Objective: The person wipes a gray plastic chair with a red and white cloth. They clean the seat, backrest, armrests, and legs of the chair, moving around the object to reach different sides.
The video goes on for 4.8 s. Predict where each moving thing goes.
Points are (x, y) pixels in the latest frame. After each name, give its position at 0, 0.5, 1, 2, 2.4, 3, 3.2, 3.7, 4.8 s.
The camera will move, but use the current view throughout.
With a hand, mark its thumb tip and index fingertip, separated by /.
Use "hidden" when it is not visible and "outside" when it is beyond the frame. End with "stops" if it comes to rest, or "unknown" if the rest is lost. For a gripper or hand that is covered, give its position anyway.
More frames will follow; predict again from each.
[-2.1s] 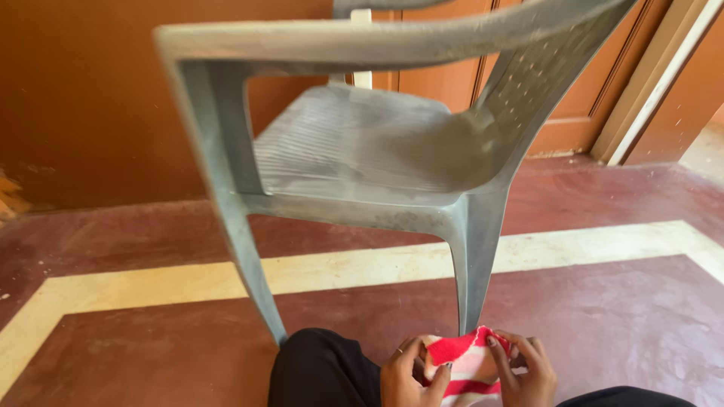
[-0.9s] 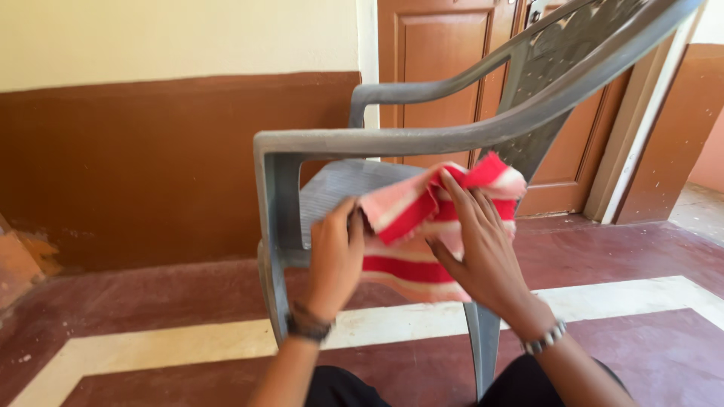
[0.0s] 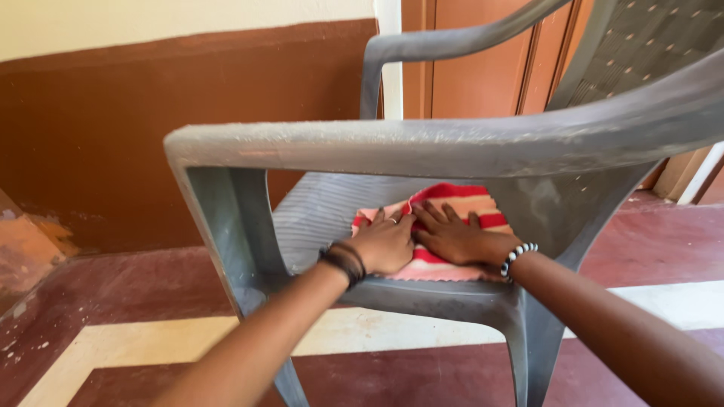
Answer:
red and white striped cloth: (432, 230) (428, 225) (420, 211) (410, 201) (421, 210) (390, 200) (412, 191) (386, 204) (441, 185)
left hand: (414, 237)/(414, 209) (412, 209)/(407, 190) (408, 168)/(399, 162) (409, 184)/(401, 159) (406, 180)/(408, 174) (381, 165)/(379, 167) (390, 165)/(382, 162) (391, 150)/(382, 146) (394, 146)/(379, 140)
right hand: (421, 245)/(415, 234) (417, 196)/(416, 182) (418, 187)/(419, 166) (414, 194)/(416, 178) (412, 190)/(417, 176) (387, 202)/(378, 187) (415, 190)/(425, 165) (379, 215)/(376, 205) (427, 192)/(442, 173)

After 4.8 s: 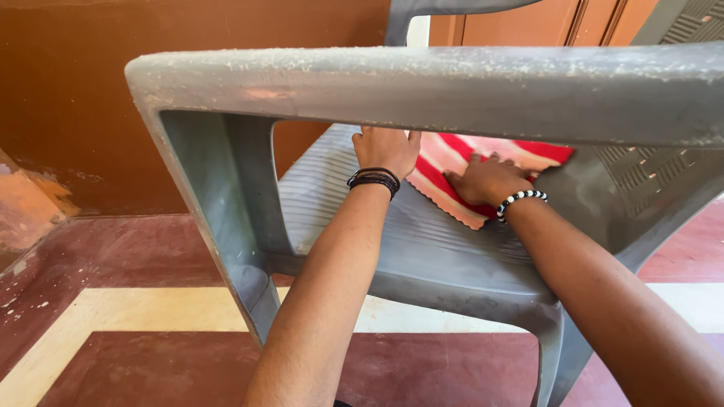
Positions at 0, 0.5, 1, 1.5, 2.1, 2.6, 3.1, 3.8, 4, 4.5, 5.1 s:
red and white striped cloth: (466, 172) (432, 178) (411, 188) (468, 193) (400, 171) (416, 177) (403, 178) (436, 233) (450, 272) (439, 295) (364, 263)
left hand: (418, 124)/(399, 116) (420, 127)/(405, 127) (412, 137)/(397, 139) (492, 213)/(476, 169) (440, 179)/(400, 143) (454, 183)/(426, 148) (436, 179)/(398, 147) (445, 237)/(442, 208) (464, 275)/(461, 260) (451, 348)/(435, 274) (374, 303)/(357, 248)
right hand: (450, 178)/(468, 158) (423, 188)/(430, 169) (421, 174)/(421, 161) (480, 128)/(492, 123) (463, 121)/(473, 115) (456, 151)/(463, 146) (437, 161)/(437, 142) (446, 228)/(466, 239) (470, 262)/(453, 247) (459, 348)/(458, 284) (358, 289)/(374, 236)

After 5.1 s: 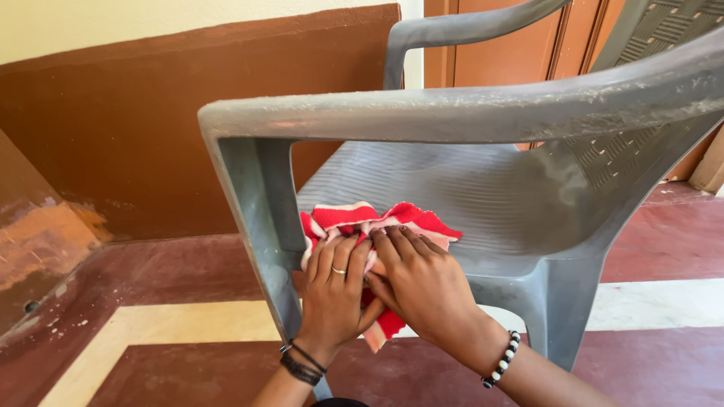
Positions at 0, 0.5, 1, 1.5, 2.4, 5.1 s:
red and white striped cloth: (373, 253) (437, 259) (505, 275) (544, 346) (439, 309) outside
gray plastic chair: (441, 194) (441, 194) (441, 194) (441, 194) (412, 192) (462, 184)
left hand: (385, 289)/(367, 240) (460, 291)/(445, 263) (539, 335)/(546, 291) (561, 406)/(576, 356) (464, 329)/(431, 272) outside
right hand: (370, 275)/(381, 229) (456, 284)/(465, 247) (550, 329)/(554, 296) (569, 385)/(573, 366) (492, 353)/(497, 343) outside

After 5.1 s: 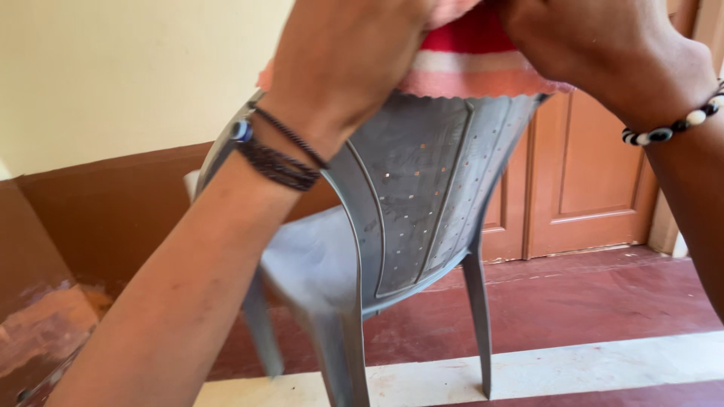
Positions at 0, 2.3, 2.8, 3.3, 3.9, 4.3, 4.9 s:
red and white striped cloth: (452, 51) hidden hidden (302, 94) (242, 105) (256, 82) outside

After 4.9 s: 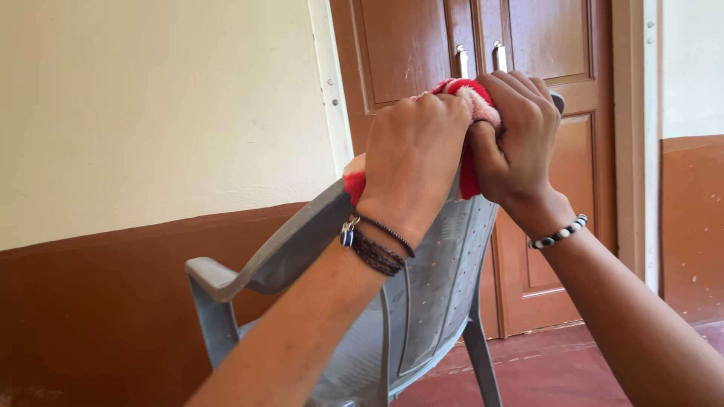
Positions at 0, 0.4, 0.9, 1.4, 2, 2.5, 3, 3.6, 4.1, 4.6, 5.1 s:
red and white striped cloth: (452, 124) (410, 152) (371, 187) (302, 224) (255, 248) (417, 136) (393, 159) (299, 185) (291, 218) (243, 253) (242, 263)
left hand: (457, 116)/(455, 122) (413, 152)/(392, 146) (349, 191)/(340, 186) (294, 230)/(279, 209) (265, 268)/(255, 254) (409, 151)/(377, 103) (373, 162)/(361, 159) (316, 205)/(297, 198) (268, 257)/(257, 239) (242, 279)/(232, 261) (260, 293)/(241, 269)
right hand: (472, 121)/(470, 105) (458, 123)/(473, 114) (416, 157)/(427, 157) (336, 200)/(344, 194) (236, 255)/(255, 230) (483, 109)/(466, 120) (428, 114)/(441, 148) (317, 172)/(331, 189) (233, 253)/(256, 252) (230, 285)/(237, 281) (247, 297)/(229, 273)

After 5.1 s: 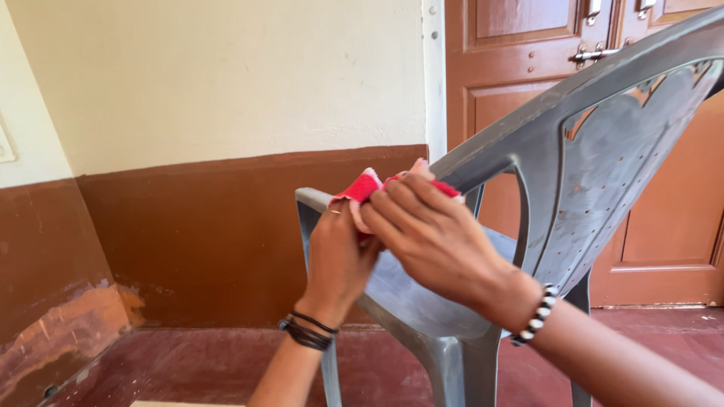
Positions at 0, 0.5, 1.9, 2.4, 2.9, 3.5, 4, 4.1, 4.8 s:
red and white striped cloth: (379, 194) (526, 132) (549, 157) (533, 158) (532, 153) (511, 165) (479, 192) (462, 203) (366, 235)
left hand: (386, 227)/(371, 201) (549, 140)/(511, 114) (504, 139)/(510, 186) (467, 181)/(467, 196) (459, 195)/(459, 193) (434, 181)/(424, 178) (420, 194)/(398, 191) (410, 201)/(389, 179) (368, 260)/(352, 185)
right hand: (391, 227)/(376, 201) (570, 103)/(562, 82) (513, 134)/(516, 126) (465, 141)/(487, 154) (447, 158)/(468, 158) (452, 173)/(468, 161) (427, 217)/(447, 182) (415, 225)/(431, 190) (337, 237)/(367, 218)

